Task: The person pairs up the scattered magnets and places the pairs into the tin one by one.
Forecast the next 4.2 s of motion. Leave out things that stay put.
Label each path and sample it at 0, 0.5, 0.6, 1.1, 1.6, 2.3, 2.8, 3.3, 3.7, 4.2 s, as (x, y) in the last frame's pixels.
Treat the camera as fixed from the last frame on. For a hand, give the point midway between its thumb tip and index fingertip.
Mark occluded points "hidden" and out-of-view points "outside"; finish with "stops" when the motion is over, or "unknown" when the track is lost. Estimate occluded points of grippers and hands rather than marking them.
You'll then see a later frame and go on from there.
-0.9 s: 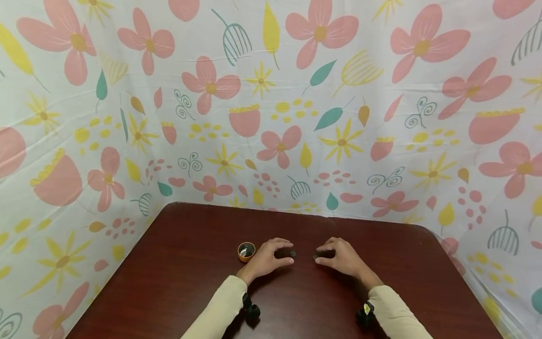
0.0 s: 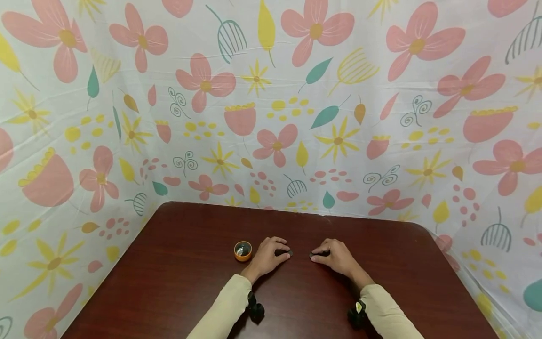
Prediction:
small dark disc magnet: (311, 254) (307, 254) (307, 255) (303, 254) stops
left hand: (299, 253) (303, 254) (304, 254) (308, 255) (308, 255) (284, 239) (255, 245) stops
right hand: (320, 256) (316, 255) (315, 255) (312, 255) (312, 256) (312, 251) (309, 252) stops

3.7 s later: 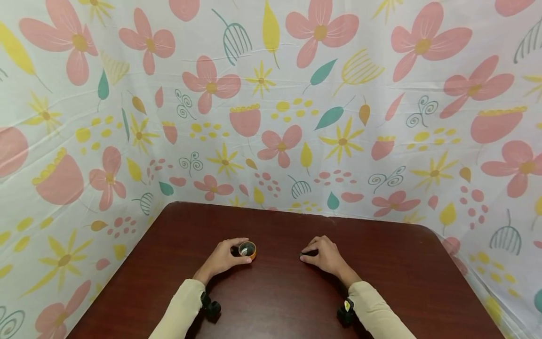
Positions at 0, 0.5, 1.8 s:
small dark disc magnet: (302, 254) (305, 255) (278, 243)
small dark disc magnet: (302, 255) (304, 256) (277, 244)
right hand: (308, 256) (312, 255) (285, 242)

